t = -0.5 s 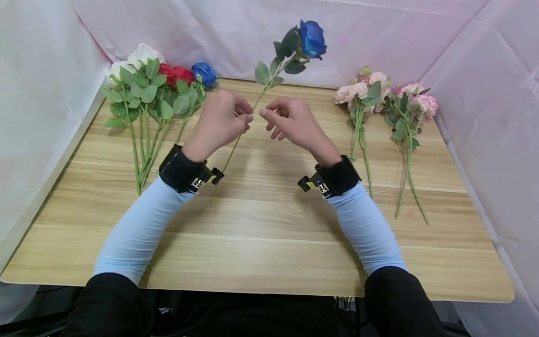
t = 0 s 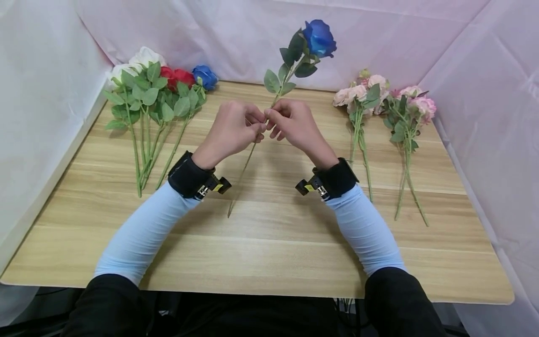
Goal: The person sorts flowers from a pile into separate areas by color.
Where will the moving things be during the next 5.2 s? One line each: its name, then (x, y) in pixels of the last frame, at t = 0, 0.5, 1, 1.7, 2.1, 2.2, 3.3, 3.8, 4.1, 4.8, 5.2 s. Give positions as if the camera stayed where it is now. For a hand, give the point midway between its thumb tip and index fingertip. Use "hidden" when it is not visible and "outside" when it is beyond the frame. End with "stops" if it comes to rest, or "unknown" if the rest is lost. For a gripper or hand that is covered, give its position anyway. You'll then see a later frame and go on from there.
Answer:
dark blue rose: (286, 78) (289, 78) (316, 80) (324, 99) (323, 102) (321, 104) (313, 108) (316, 94) stops
left hand: (265, 123) (271, 125) (265, 123) (259, 123) (260, 124) (260, 124) (259, 125) (259, 125) (259, 123) (197, 110) (181, 121)
right hand: (265, 114) (271, 113) (303, 113) (322, 123) (322, 127) (321, 127) (317, 128) (295, 111) (283, 113) (277, 121) (277, 121)

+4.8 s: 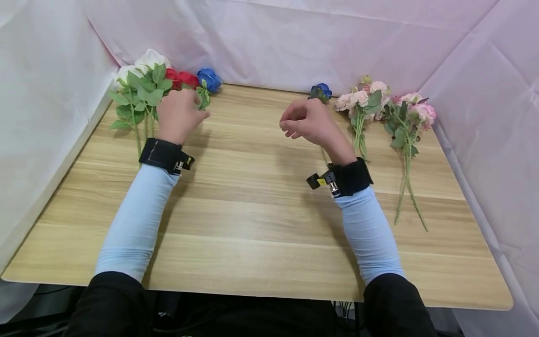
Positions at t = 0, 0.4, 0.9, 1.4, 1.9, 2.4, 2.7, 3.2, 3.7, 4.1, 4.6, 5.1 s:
bright blue rose: (201, 95) (201, 95) (199, 100) (199, 97) (200, 86) (201, 72) (217, 75) (252, 81) (284, 87) (291, 91) (292, 91) (297, 92)
left hand: (202, 112) (186, 122) (183, 121) (184, 121) (183, 114) (176, 107) (194, 109) (235, 112) (263, 124) (272, 126) stops
right hand: (281, 123) (280, 124) (281, 124) (281, 124) (281, 124) (282, 124) (282, 124) (279, 122) (270, 119) (270, 120) (274, 120) (282, 119)

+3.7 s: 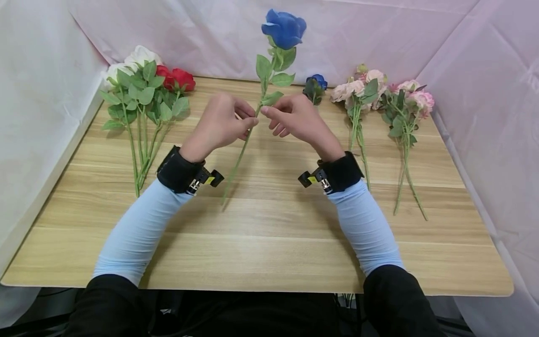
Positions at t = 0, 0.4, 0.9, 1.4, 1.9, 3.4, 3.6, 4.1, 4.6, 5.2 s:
bright blue rose: (269, 79) (275, 82) (276, 82) (282, 83) (316, 93) (304, 103) (317, 97) stops
left hand: (256, 118) (265, 121) (270, 120) (266, 117) (255, 107) (253, 108) (253, 108) (254, 112) (249, 116) (171, 110)
right hand: (263, 113) (263, 114) (267, 114) (275, 113) (311, 111) (307, 117) (305, 111) (278, 112) stops

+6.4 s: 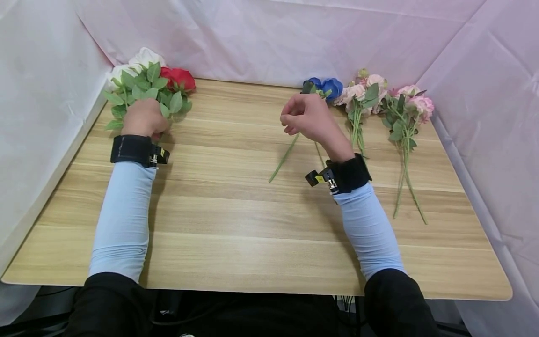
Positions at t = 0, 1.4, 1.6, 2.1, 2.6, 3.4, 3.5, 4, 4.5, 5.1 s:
red rose: (174, 99) (182, 66) (197, 71) (235, 80) (262, 90) (270, 86) (271, 86) (279, 94) (274, 97) (273, 105)
left hand: (159, 129) (172, 104) (193, 104) (229, 114) (252, 124) (259, 124) (260, 124) (238, 113) (227, 109) (228, 111)
right hand: (282, 117) (283, 117) (281, 116) (270, 119) (255, 119) (256, 119) (257, 119) (268, 119) (270, 117) (273, 124)

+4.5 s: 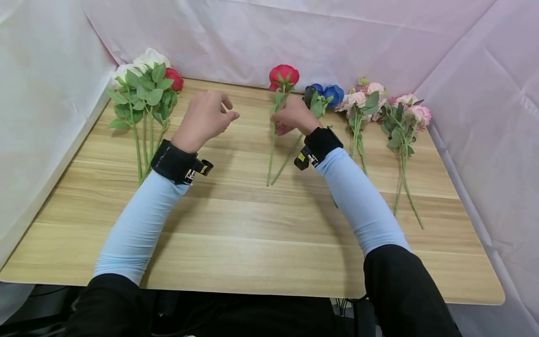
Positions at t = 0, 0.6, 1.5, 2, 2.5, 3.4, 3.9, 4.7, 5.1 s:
red rose: (279, 101) (276, 108) (291, 111) stops
red rose: (167, 101) (167, 101) (167, 101) (167, 101) (167, 101) (167, 101) (179, 102) (191, 81) (191, 73)
left hand: (233, 111) (234, 113) (239, 117) (253, 121) (196, 111) (158, 132) (159, 131) (161, 114) (160, 106)
right hand: (274, 120) (277, 127) (277, 116) (291, 123) (293, 124) stops

